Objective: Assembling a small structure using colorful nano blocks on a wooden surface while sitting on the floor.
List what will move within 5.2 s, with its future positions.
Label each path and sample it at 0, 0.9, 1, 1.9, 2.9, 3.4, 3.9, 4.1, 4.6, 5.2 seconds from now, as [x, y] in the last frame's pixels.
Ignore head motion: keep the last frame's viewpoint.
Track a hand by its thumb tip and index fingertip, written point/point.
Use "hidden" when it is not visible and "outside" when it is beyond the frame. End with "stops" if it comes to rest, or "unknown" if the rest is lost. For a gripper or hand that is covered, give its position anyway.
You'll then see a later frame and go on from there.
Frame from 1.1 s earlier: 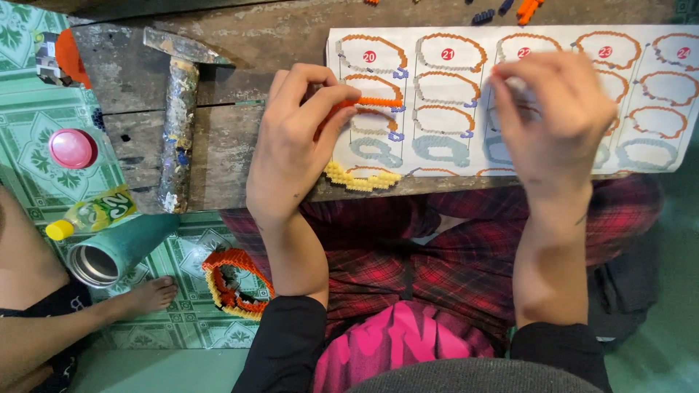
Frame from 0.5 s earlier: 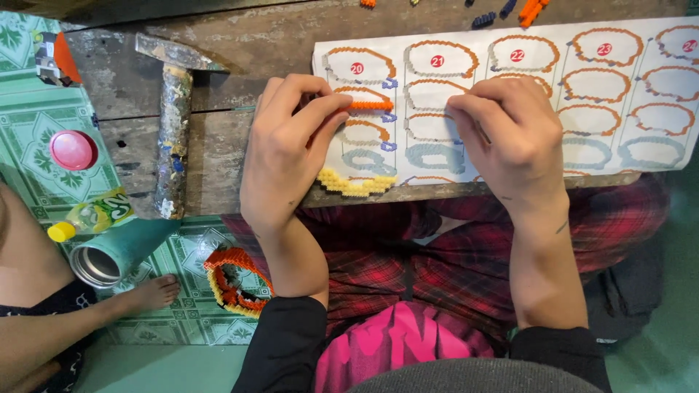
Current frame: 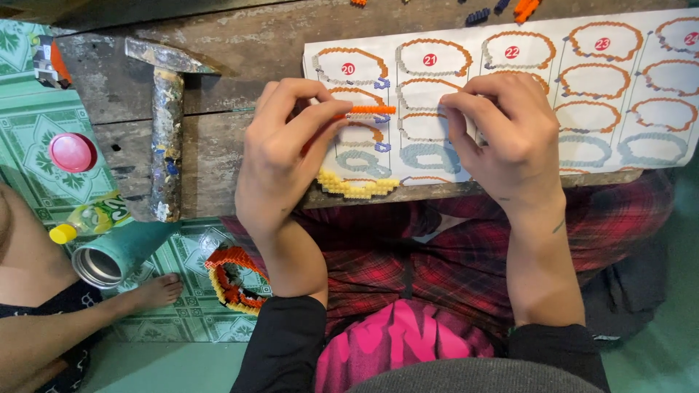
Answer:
small orange nano block: hidden [432, 105] [410, 119] [386, 116] [377, 116] [377, 118] [372, 120] [372, 119] [379, 114] hidden
left hand: [346, 122]/[348, 102] [350, 119]/[352, 103] [348, 118]/[353, 101] [349, 120]/[351, 107] [346, 124]/[351, 109] [341, 118]/[344, 102] [341, 117]/[344, 103] [347, 112]/[345, 101] [375, 108]/[362, 93] [376, 109]/[366, 104]
right hand: [454, 105]/[452, 104] [443, 106]/[446, 111] [420, 119]/[418, 121] [398, 119]/[391, 122] [391, 120]/[386, 117] [371, 28]/[366, 19] unknown

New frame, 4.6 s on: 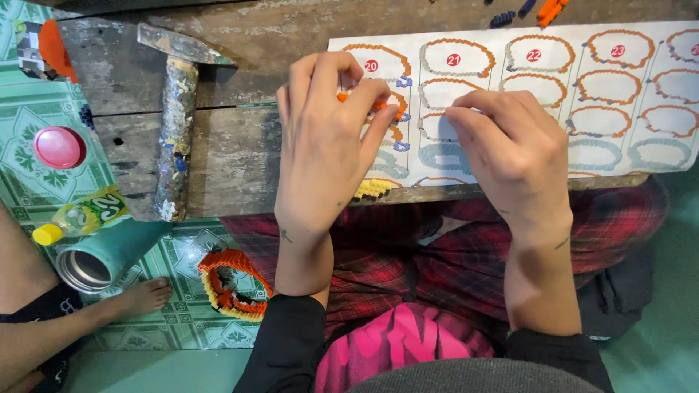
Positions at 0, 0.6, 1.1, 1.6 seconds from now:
right hand: [459, 116]/[454, 112] [417, 122]/[413, 120] [412, 124]/[412, 123] [412, 125]/[409, 125]

